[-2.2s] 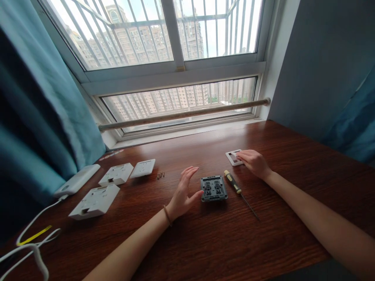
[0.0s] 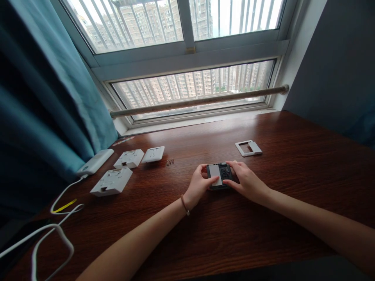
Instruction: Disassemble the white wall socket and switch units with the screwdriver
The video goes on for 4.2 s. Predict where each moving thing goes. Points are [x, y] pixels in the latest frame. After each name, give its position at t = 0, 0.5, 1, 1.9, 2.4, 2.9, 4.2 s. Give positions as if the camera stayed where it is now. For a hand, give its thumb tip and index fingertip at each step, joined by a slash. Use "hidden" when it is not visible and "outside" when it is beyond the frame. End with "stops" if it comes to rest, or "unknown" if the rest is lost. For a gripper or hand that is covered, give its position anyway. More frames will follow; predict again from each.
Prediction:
dark grey switch mechanism base: [221, 176] [227, 180] [227, 181] [227, 181] [226, 180] [220, 182] [219, 181]
white switch rocker cover: [215, 175] [222, 182] [223, 185] [223, 182] [222, 182] [215, 182] [213, 180]
left hand: [220, 177]/[211, 167] [229, 187]/[217, 180] [226, 181]/[218, 181] [228, 186]/[219, 177] [227, 186]/[219, 179] [214, 174]/[210, 173] [206, 167]/[204, 168]
right hand: [226, 179]/[225, 163] [227, 179]/[229, 167] [225, 179]/[229, 168] [226, 178]/[230, 168] [226, 180]/[230, 168] [227, 179]/[228, 164] [254, 154]/[253, 138]

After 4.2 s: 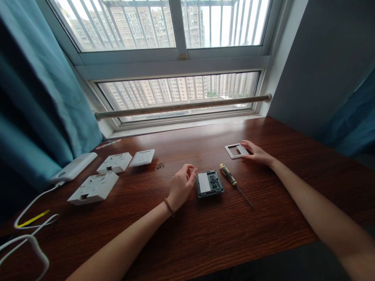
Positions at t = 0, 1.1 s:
white switch rocker cover: [243, 150] [213, 181]
left hand: [196, 170]/[195, 171] [208, 192]/[214, 181]
right hand: [242, 157]/[241, 142] [214, 191]/[212, 162]

